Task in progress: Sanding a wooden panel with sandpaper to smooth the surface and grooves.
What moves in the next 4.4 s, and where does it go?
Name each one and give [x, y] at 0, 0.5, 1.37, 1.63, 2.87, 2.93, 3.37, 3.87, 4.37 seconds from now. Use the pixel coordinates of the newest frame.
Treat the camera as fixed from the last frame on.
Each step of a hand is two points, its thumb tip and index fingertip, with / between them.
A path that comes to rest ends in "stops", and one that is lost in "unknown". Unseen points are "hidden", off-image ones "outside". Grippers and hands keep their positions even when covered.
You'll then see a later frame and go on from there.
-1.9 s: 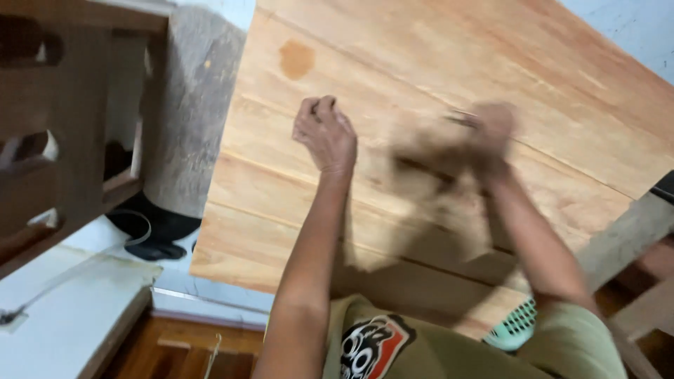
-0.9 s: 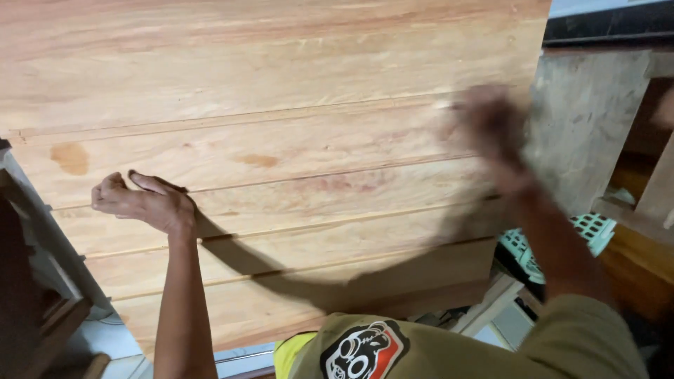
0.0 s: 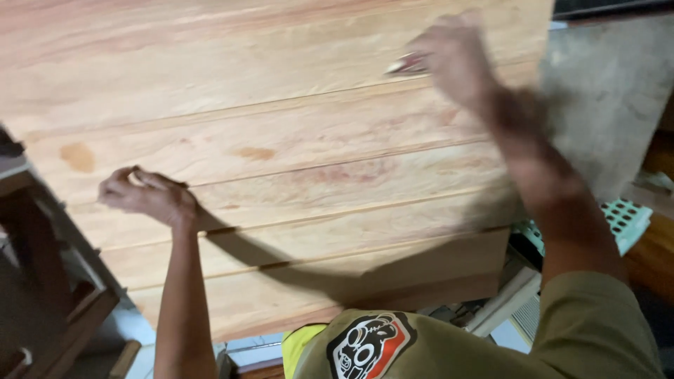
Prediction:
folded piece of sandpaper: [409, 65] [354, 92] [554, 52] [432, 94] [538, 68] [528, 91] [458, 150] [462, 149] [444, 147]
left hand: [139, 182]/[133, 168] [124, 180]/[124, 170] [125, 178]/[126, 177] [129, 177]/[127, 177] [129, 175]/[130, 179] [130, 175]/[131, 178] [133, 179]/[133, 176] stops
right hand: [416, 53]/[407, 59] [362, 71]/[357, 88] [565, 46]/[555, 50] [443, 82]/[439, 88] [555, 72]/[549, 81] [529, 90]/[522, 99] [480, 140]/[469, 154] [473, 133]/[469, 148] [450, 136]/[443, 148]

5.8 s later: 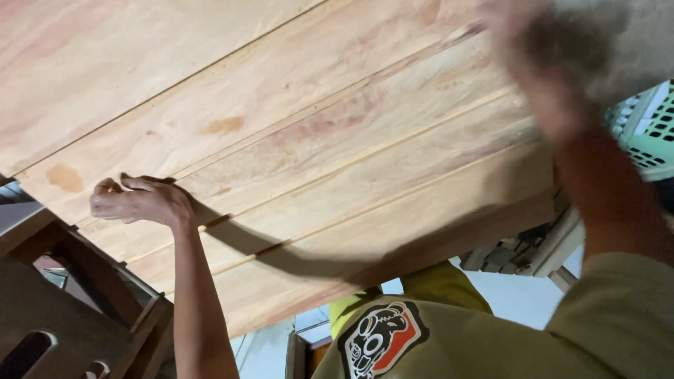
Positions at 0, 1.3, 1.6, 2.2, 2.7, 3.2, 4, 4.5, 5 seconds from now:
folded piece of sandpaper: [476, 28] [347, 91] [306, 112] [214, 168] [225, 153] [149, 193] [98, 223] [61, 250] [60, 237]
left hand: [115, 177]/[114, 181] [110, 185]/[109, 187] [105, 189]/[109, 182] [80, 262]/[80, 261] [80, 259]/[104, 245] [64, 270]/[93, 247] [75, 261]/[80, 253] [81, 256]/[76, 254] [81, 260]/[86, 250]
right hand: [489, 16]/[496, 28] [355, 75]/[357, 89] [319, 94]/[329, 109] [215, 152]/[228, 159] [227, 144]/[232, 144] [148, 191]/[152, 195] [95, 225]/[110, 225] [52, 247]/[66, 247] [58, 241]/[74, 232]

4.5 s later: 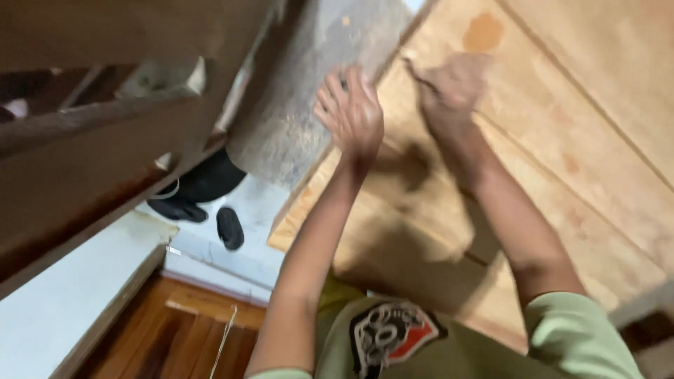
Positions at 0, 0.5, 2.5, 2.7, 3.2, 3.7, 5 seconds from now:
folded piece of sandpaper: [415, 72] [412, 55] [622, 232] [652, 263] [593, 287] [584, 274] [550, 251]
left hand: [364, 74]/[358, 63] [362, 77]/[360, 69] [550, 194]/[518, 144] [550, 195]/[518, 148] [518, 209]/[494, 157] [425, 218]/[380, 178] [414, 210]/[372, 171]
right hand: [419, 62]/[426, 78] [413, 58]/[424, 68] [640, 243]/[632, 245] [663, 270]/[662, 278] [609, 295]/[603, 299] [600, 277]/[591, 282] [568, 256]/[561, 265]

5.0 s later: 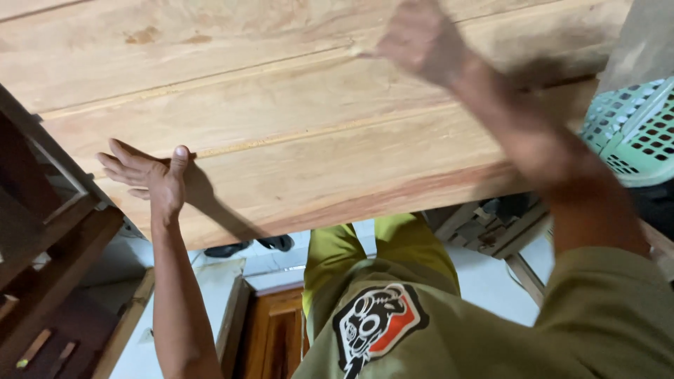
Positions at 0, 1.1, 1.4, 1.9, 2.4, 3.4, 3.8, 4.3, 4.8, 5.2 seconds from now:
folded piece of sandpaper: [365, 53] [435, 35] [453, 31] [386, 45] [252, 79] [74, 124] [31, 137] [61, 131] [37, 119] [20, 134]
left hand: [183, 146]/[109, 145] [180, 149]/[110, 148] [181, 147]/[113, 148] [179, 146]/[111, 147] [185, 145]/[110, 145] [184, 153]/[94, 154] [152, 174]/[75, 169] [154, 168]/[71, 169] [149, 181]/[71, 168] [152, 182]/[73, 166]
right hand: [387, 36]/[407, 54] [438, 28]/[461, 44] [466, 16]/[482, 37] [395, 30]/[421, 45] [272, 68]/[294, 73] [76, 128]/[101, 125] [28, 136]/[49, 135] [49, 126]/[71, 133] [33, 110]/[46, 122] [9, 133]/[36, 133]

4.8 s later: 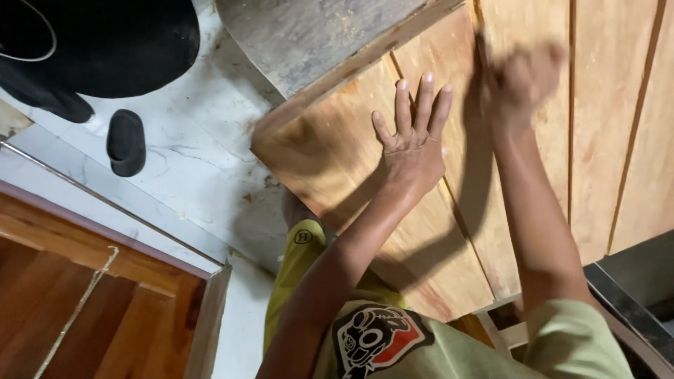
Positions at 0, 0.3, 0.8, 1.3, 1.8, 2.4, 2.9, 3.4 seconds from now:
folded piece of sandpaper: [483, 47] [481, 39] [486, 44] [513, 86] [487, 123] [509, 195] [514, 223] [515, 246]
left hand: [420, 142]/[447, 88] [417, 143]/[448, 90] [421, 146]/[449, 89] [437, 151]/[442, 93] [432, 142]/[423, 90] [433, 140]/[414, 91] [441, 168]/[443, 113] [451, 174]/[452, 119]
right hand: [503, 57]/[501, 78] [486, 33]/[499, 76] [515, 59]/[513, 82] [518, 71]/[522, 118] [490, 124]/[497, 141] [511, 190]/[512, 207] [519, 220]/[513, 222] [521, 256]/[516, 260]

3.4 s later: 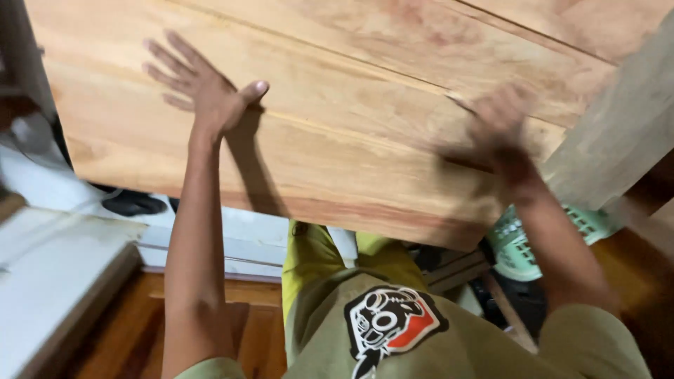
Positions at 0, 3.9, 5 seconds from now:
folded piece of sandpaper: [460, 102] [417, 79] [420, 86]
left hand: [271, 83]/[166, 35] [269, 71]/[178, 28] [267, 78]/[173, 29]
right hand: [481, 110]/[478, 120] [455, 75]/[449, 95] [446, 83]/[440, 100]

